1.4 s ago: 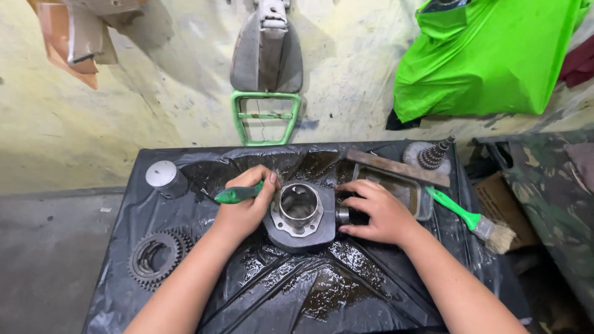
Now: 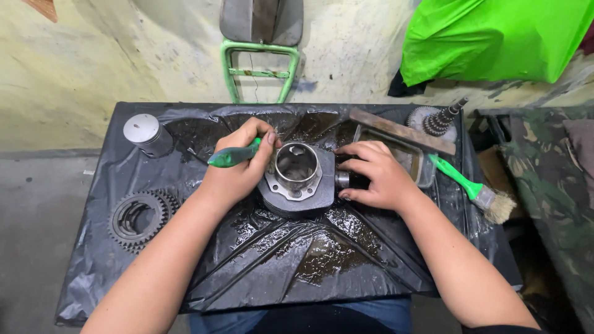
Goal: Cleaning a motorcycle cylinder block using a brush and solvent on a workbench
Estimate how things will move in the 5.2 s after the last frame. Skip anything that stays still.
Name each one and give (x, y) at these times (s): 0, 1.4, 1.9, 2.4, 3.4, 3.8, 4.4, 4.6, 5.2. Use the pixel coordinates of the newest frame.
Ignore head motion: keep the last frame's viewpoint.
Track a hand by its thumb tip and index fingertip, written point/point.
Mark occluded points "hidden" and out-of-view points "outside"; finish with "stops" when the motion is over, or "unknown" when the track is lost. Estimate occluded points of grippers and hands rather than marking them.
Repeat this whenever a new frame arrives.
green-handled paintbrush with dark grip: (249, 152) (252, 153) (255, 151) (273, 149) (272, 137) (274, 137) (278, 144) (282, 144) (350, 127)
left hand: (272, 132)/(274, 139) (274, 136)/(276, 143) (279, 150)/(275, 144) (284, 152)/(284, 128) (280, 150)/(275, 126) (281, 150)/(277, 129) (284, 155)/(279, 132) (288, 158)/(284, 133) (254, 138)/(257, 99)
right hand: (337, 197)/(341, 170) (335, 199)/(341, 171) (338, 201)/(342, 172) (339, 198)/(343, 171) (342, 197)/(343, 170) (342, 192)/(342, 169) (337, 184)/(341, 149) (325, 172)/(330, 122) (367, 132)/(354, 118)

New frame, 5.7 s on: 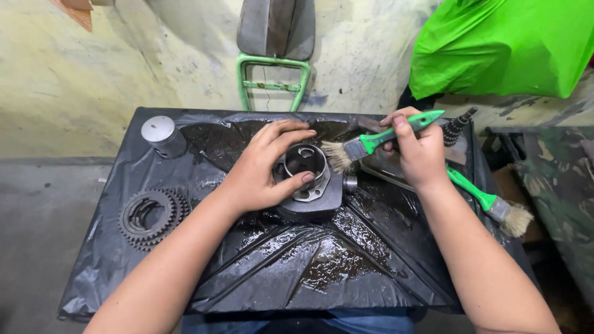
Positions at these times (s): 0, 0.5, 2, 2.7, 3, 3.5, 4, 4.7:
green-handled paintbrush with dark grip: (376, 141) (371, 156) (378, 162) (375, 151) (377, 159) (377, 148) (378, 152) (377, 160)
left hand: (313, 175)/(313, 133) (313, 182)/(316, 146) stops
right hand: (399, 115)/(385, 125) (385, 130)/(377, 144) (391, 130)/(380, 153) (387, 129)/(374, 145) (391, 129)/(376, 149) stops

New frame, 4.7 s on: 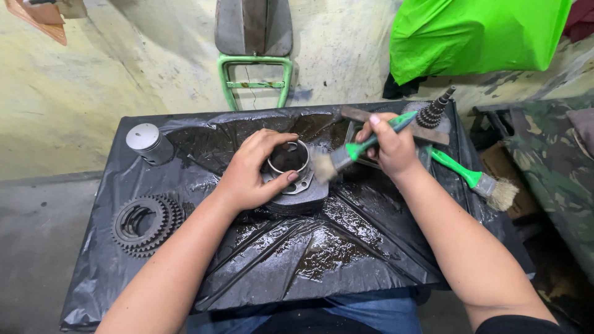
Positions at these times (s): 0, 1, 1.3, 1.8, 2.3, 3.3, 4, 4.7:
green-handled paintbrush with dark grip: (360, 148) (365, 137) (362, 149) (360, 141) (360, 138) (358, 138) (362, 151) (351, 172)
right hand: (371, 117)/(361, 137) (380, 111)/(369, 131) (372, 119)/(361, 141) (374, 113)/(361, 134) (374, 113)/(363, 134) (371, 115)/(361, 135) (372, 122)/(361, 142) (354, 140)/(346, 165)

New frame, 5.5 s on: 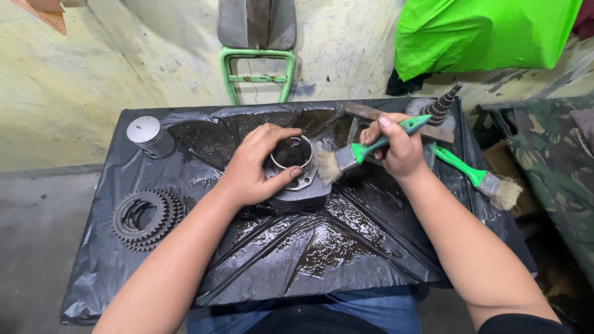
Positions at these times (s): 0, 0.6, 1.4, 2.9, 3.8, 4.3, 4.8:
green-handled paintbrush with dark grip: (368, 148) (362, 147) (370, 116) (396, 117) (405, 114) (386, 127) (392, 118)
left hand: (300, 169)/(300, 132) (300, 170)/(298, 132) (300, 170)/(298, 132) (285, 170)/(289, 125) (302, 177)/(285, 134) stops
right hand: (379, 117)/(368, 142) (374, 112)/(361, 135) (383, 103)/(372, 113) (420, 89)/(404, 109) (436, 82)/(408, 105) (399, 97)/(386, 120) (420, 90)/(394, 111)

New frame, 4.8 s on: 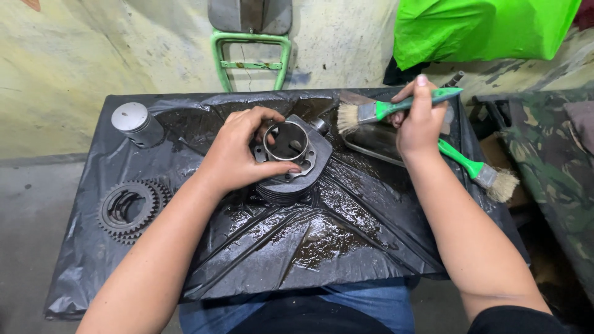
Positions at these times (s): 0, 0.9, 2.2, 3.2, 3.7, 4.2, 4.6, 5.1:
green-handled paintbrush with dark grip: (392, 108) (361, 122) (364, 120) (363, 125) (365, 126) (365, 135) (359, 120) (357, 122)
left hand: (300, 172)/(282, 122) (298, 172)/(282, 122) (294, 167)/(280, 121) (291, 164)/(273, 145) (299, 158)/(276, 145) (294, 157)/(276, 146) (273, 136)/(274, 115) (267, 128)/(271, 115)
right hand: (422, 79)/(394, 100) (376, 102)/(363, 119) (383, 94)/(366, 115) (383, 98)/(368, 119) (388, 97)/(369, 118) (385, 98)/(367, 128) (373, 99)/(360, 116) (376, 106)/(355, 124)

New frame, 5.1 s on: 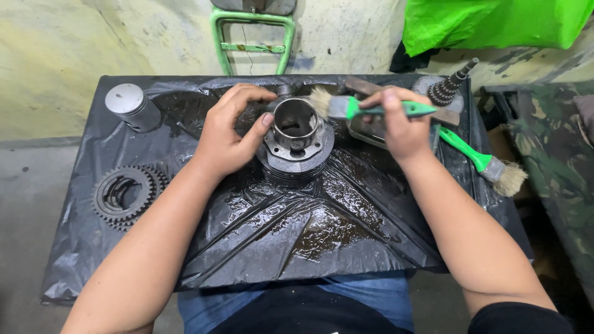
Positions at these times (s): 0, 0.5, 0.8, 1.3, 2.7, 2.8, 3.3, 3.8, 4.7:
green-handled paintbrush with dark grip: (364, 109) (355, 101) (378, 116) (373, 130) (359, 102) (351, 103) (344, 105) (380, 121) (330, 153)
left hand: (269, 113)/(273, 98) (273, 115)/(276, 102) (266, 110)/(272, 99) (260, 107)/(270, 99) (261, 106)/(270, 102) (260, 106)/(269, 101) (263, 107)/(268, 95) (264, 109)/(267, 96) (303, 174)/(296, 138)
right hand: (385, 93)/(361, 111) (369, 89)/(354, 98) (407, 83)/(381, 113) (398, 89)/(378, 125) (369, 93)/(360, 103) (358, 96)/(352, 104) (359, 98)/(346, 103) (411, 84)/(386, 117) (339, 148)/(339, 140)

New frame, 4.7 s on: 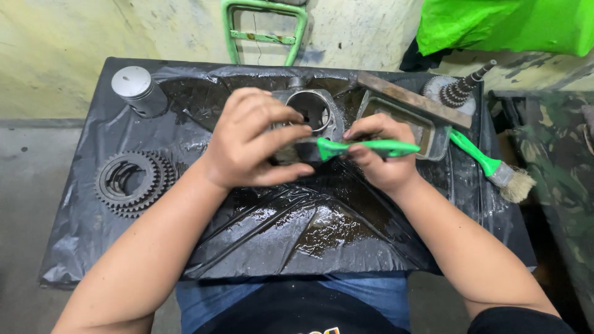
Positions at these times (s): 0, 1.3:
green-handled paintbrush with dark grip: (342, 148) (229, 62)
left hand: (314, 170)/(308, 132) (233, 63)/(214, 61)
right hand: (351, 145)/(351, 136) (382, 95)/(364, 97)

